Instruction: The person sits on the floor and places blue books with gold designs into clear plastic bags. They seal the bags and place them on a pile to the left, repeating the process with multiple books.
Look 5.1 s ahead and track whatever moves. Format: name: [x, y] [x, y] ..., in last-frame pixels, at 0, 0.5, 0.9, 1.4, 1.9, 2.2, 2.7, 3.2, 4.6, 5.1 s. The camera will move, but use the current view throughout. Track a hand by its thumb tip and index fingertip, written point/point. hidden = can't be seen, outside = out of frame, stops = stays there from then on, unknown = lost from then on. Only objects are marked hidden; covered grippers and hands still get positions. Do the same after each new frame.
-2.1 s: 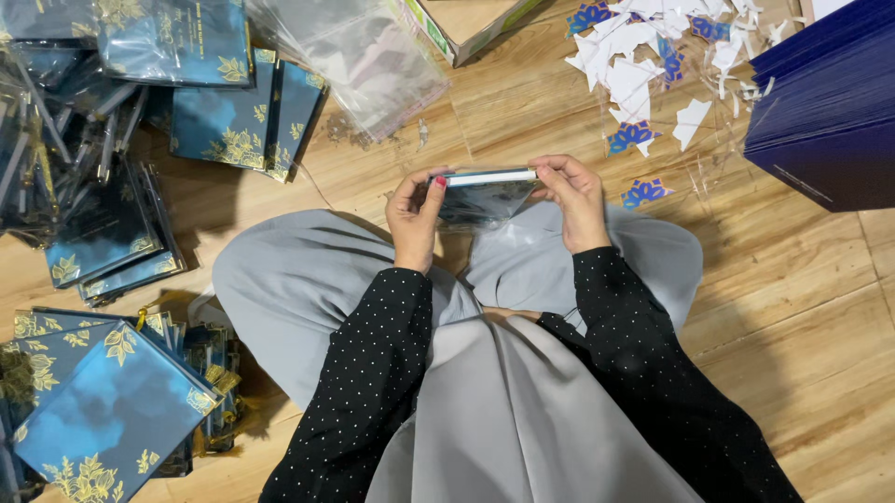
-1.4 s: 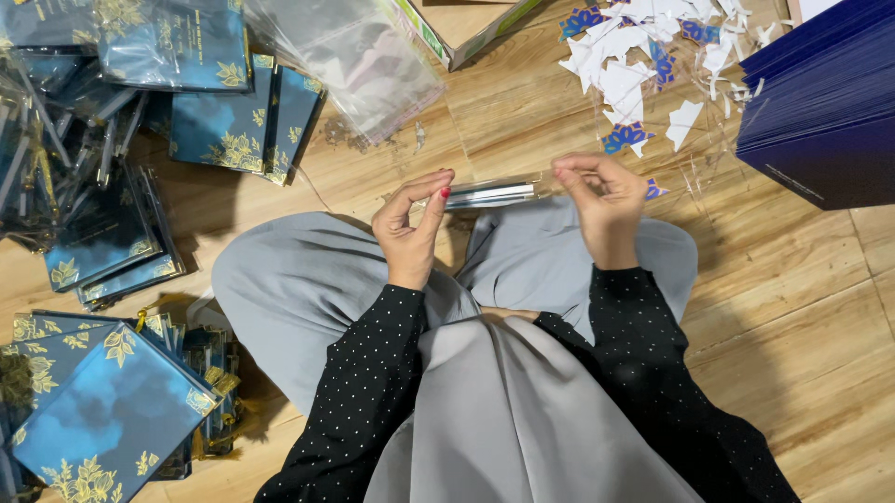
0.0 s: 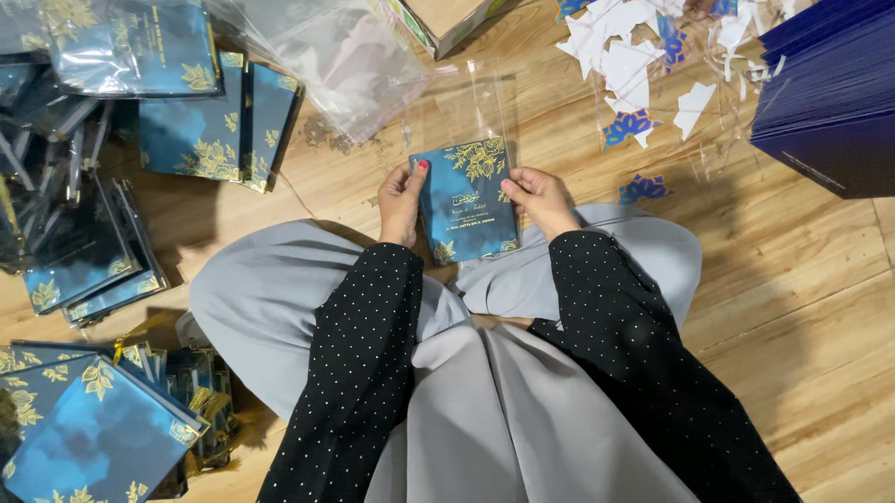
blue gold-leaf book in clear bag: [467, 201] [470, 204] [466, 214] [470, 219] [460, 216] [459, 216] [463, 212] [474, 198] [487, 229] [487, 231]
left hand: [423, 163]/[423, 164] [420, 162]/[419, 165] [417, 134]/[418, 137] [402, 128]/[403, 130] [405, 132]/[406, 128] [408, 135]/[408, 129] [395, 127]/[395, 122] [424, 137]/[427, 136] [430, 175]/[434, 173] [426, 179]/[430, 173]
right hand: [502, 183]/[502, 179] [501, 177]/[504, 172] [495, 186]/[497, 182] [498, 195]/[504, 192] [404, 125]/[402, 117] [410, 114]/[407, 117] [550, 29]/[530, 29] [612, 146]/[613, 147] [543, 161]/[544, 156] [551, 165]/[548, 166]

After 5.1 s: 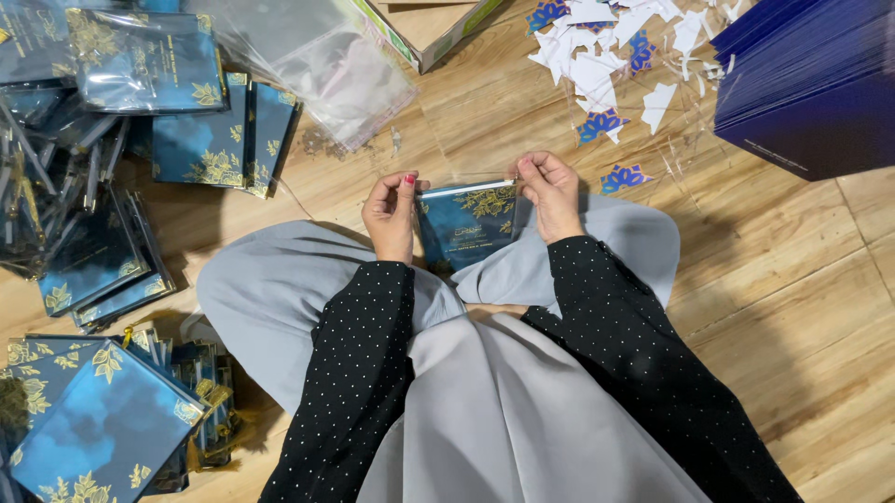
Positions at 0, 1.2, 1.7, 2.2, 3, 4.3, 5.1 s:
left hand: [409, 175]/[413, 171] [416, 167]/[414, 169] [423, 167]/[419, 167] [424, 167]/[422, 165] [417, 141]/[413, 131] [424, 219]/[423, 221] [427, 227]/[430, 226]
right hand: [522, 160]/[521, 162] [513, 154]/[514, 157] [502, 147]/[499, 151] [492, 154]/[493, 159] [499, 136]/[503, 126] [502, 204]/[511, 207] [504, 211]/[504, 212]

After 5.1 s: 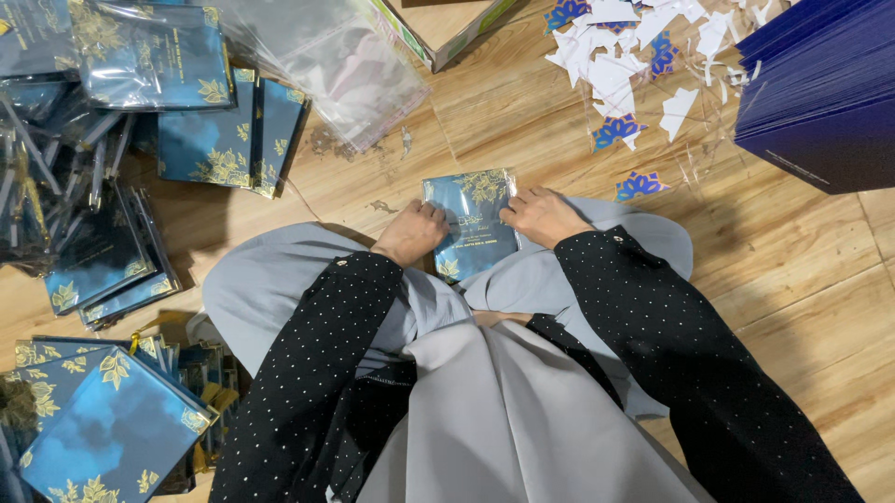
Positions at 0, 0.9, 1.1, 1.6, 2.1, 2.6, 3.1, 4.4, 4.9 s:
blue gold-leaf book in clear bag: [471, 224] [489, 204] [494, 194] [320, 84] [140, 81] stops
blue gold-leaf book in clear bag: [154, 56] [154, 56] [154, 56] [154, 56] [154, 56] [198, 62] [209, 58] [477, 213] [479, 215]
left hand: [435, 228]/[438, 227] [465, 227]/[446, 210] [465, 217]/[449, 202] [303, 119]/[301, 118] [228, 137]/[214, 138] [196, 100]/[179, 115] [210, 97]/[223, 108] [432, 213]/[428, 216] [431, 183]/[435, 189]
right hand: [514, 214]/[514, 215] [522, 204]/[531, 184] [533, 191]/[536, 172] [541, 175]/[537, 170] [536, 178]/[531, 174] [527, 180]/[524, 179] [516, 183]/[512, 180] [516, 191]/[520, 198] [529, 168]/[528, 179]

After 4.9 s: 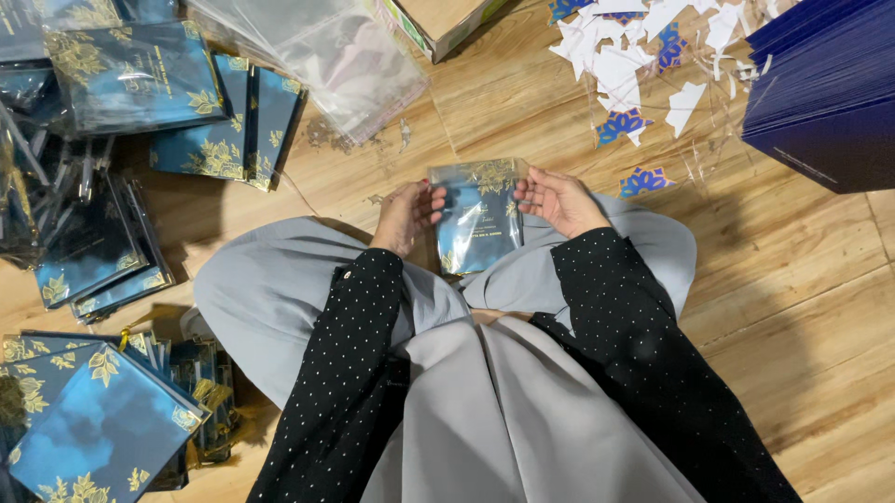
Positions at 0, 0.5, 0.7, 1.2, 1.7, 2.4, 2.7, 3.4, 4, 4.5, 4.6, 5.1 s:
blue gold-leaf book in clear bag: [477, 217] [475, 202] [476, 199] [466, 195] [473, 198] [474, 198] [473, 201] [473, 192] [472, 203] [474, 211] stops
left hand: [429, 182]/[432, 189] [411, 145]/[397, 131] [438, 159]/[423, 155] [427, 148]/[424, 154] [431, 163]/[428, 162] [428, 165]/[429, 162] [426, 164]/[426, 162] [426, 119]/[425, 118] [425, 184]/[424, 177] [423, 211]/[425, 206] [428, 206]/[427, 207] [431, 214]/[431, 217]
right hand: [529, 169]/[528, 179] [525, 149]/[535, 136] [510, 152]/[532, 142] [465, 219]/[471, 166] [509, 156]/[517, 148] [510, 152]/[513, 153] [513, 157]/[513, 153] [505, 115]/[509, 113] [517, 163]/[519, 162] [520, 190]/[527, 193] [519, 192]/[526, 196] [519, 201]/[525, 203]

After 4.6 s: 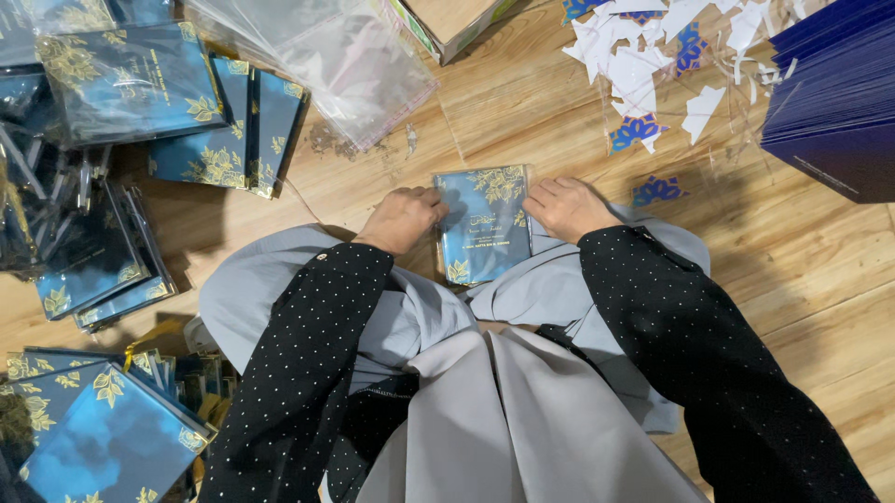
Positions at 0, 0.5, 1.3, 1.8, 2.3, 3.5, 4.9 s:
blue gold-leaf book in clear bag: [482, 225] [483, 227] [482, 224] [489, 220] [343, 102] [121, 48] [121, 48]
clear plastic bag: hidden hidden hidden hidden hidden [337, 64] [441, 144]
left hand: [435, 216]/[434, 217] [437, 223]/[438, 226] [408, 229]/[405, 231] [462, 222]/[444, 210] [304, 137]/[303, 136] [398, 149]/[375, 106] [466, 214]/[453, 213]
right hand: [529, 203]/[536, 207] [528, 211]/[534, 213] [559, 218]/[553, 212] [523, 216]/[531, 201] [528, 200]/[529, 191] [500, 237]/[499, 230] [497, 223]/[498, 198]

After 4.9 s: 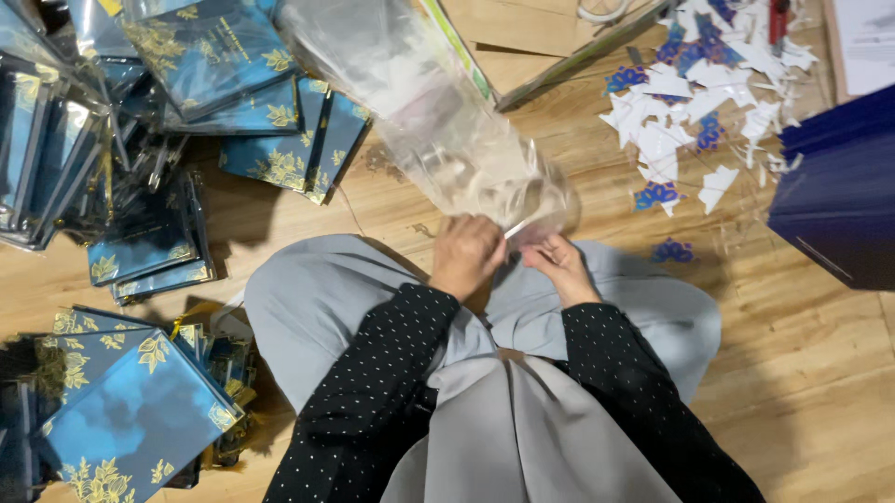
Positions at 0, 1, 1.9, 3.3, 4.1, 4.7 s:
clear plastic bag: [489, 175] [485, 216] [465, 231] [491, 214] [473, 259] [481, 253]
stack of clear plastic bags: [378, 63] [378, 63] [378, 63] [378, 63] [411, 80] [419, 104]
left hand: [506, 238]/[495, 236] [422, 189]/[419, 192] outside [409, 201]/[400, 198] [304, 13]/[323, 23] [474, 181]/[443, 129]
right hand: [528, 253]/[531, 231] [546, 246]/[542, 246] [531, 250]/[533, 253] [577, 226]/[568, 233] [541, 249]/[542, 250] [539, 240]/[542, 244]

